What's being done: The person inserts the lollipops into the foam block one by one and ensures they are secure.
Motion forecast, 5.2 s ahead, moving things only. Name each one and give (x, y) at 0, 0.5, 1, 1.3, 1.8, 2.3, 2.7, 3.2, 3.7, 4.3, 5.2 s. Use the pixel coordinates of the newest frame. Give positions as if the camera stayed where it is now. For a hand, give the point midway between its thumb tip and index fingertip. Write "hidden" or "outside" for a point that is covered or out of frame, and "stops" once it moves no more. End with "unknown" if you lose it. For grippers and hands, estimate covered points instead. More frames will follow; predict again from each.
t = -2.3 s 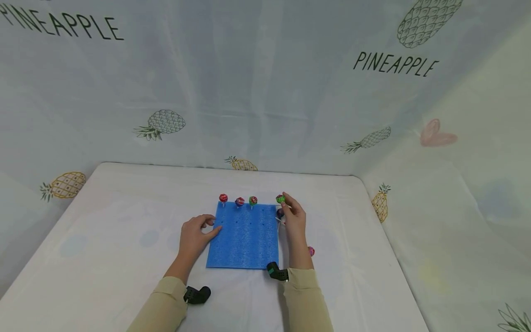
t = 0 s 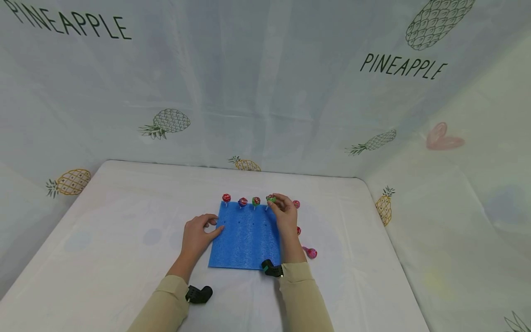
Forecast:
right hand: (272, 200) (271, 200) (270, 200) (269, 201) (268, 201) (268, 202) (268, 202) (278, 210) (290, 223) (312, 232) (316, 251)

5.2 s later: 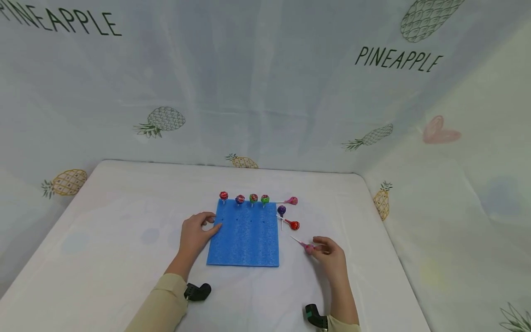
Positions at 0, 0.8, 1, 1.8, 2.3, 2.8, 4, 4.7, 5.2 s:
pink lollipop: (309, 248) (310, 248) (310, 247) (296, 236) (283, 228) (267, 218) (236, 208) (227, 208) (225, 208)
right hand: (313, 247) (312, 252) (311, 251) (296, 237) (283, 230) (266, 219) (233, 208) (224, 208) (222, 209)

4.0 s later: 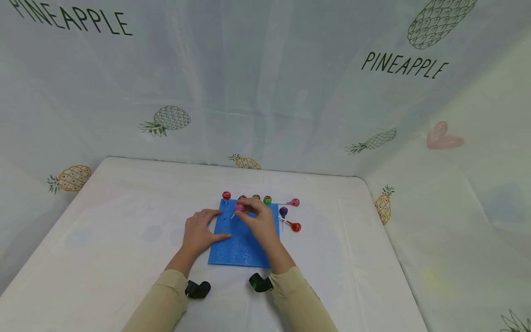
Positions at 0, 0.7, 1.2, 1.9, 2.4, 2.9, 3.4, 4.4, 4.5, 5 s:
pink lollipop: (239, 208) (230, 208) (228, 208) stops
right hand: (236, 208) (227, 208) (225, 208) (224, 209) (222, 212) (222, 212) (222, 212) (241, 208) (245, 207) (265, 205)

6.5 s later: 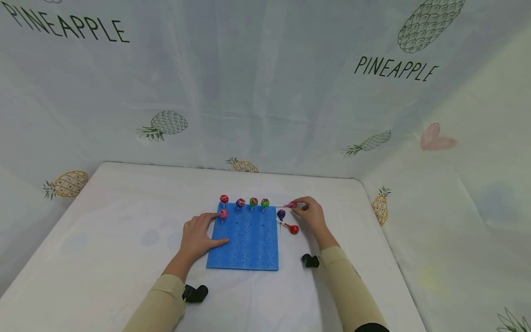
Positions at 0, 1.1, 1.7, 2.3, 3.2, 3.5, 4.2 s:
pink lollipop: (293, 205) (293, 203) (289, 195) (277, 197) (255, 211) (251, 213) (245, 215)
right hand: (295, 208) (294, 206) (289, 198) (275, 198) (250, 214) (246, 217) (242, 219)

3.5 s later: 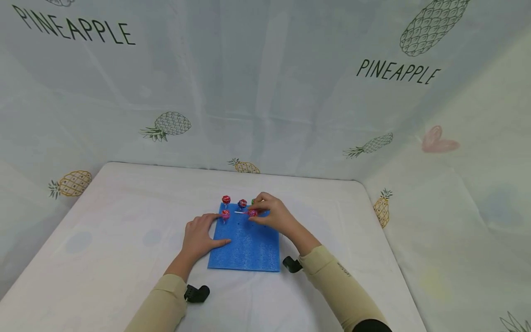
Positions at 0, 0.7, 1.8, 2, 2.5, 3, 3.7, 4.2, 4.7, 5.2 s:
pink lollipop: (253, 214) (247, 215) (243, 215) stops
right hand: (248, 217) (244, 220) (239, 220) (238, 220) (237, 220) (237, 220) (246, 220) (256, 230) (278, 230) (289, 231)

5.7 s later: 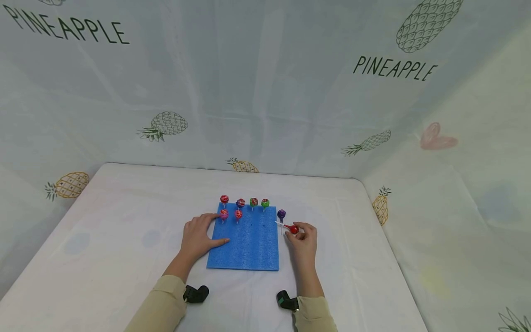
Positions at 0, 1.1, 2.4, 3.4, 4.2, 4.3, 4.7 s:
red lollipop: (294, 230) (292, 228) (272, 222) (257, 212) stops
right hand: (292, 230) (293, 230) (272, 223) (256, 214) (252, 214) stops

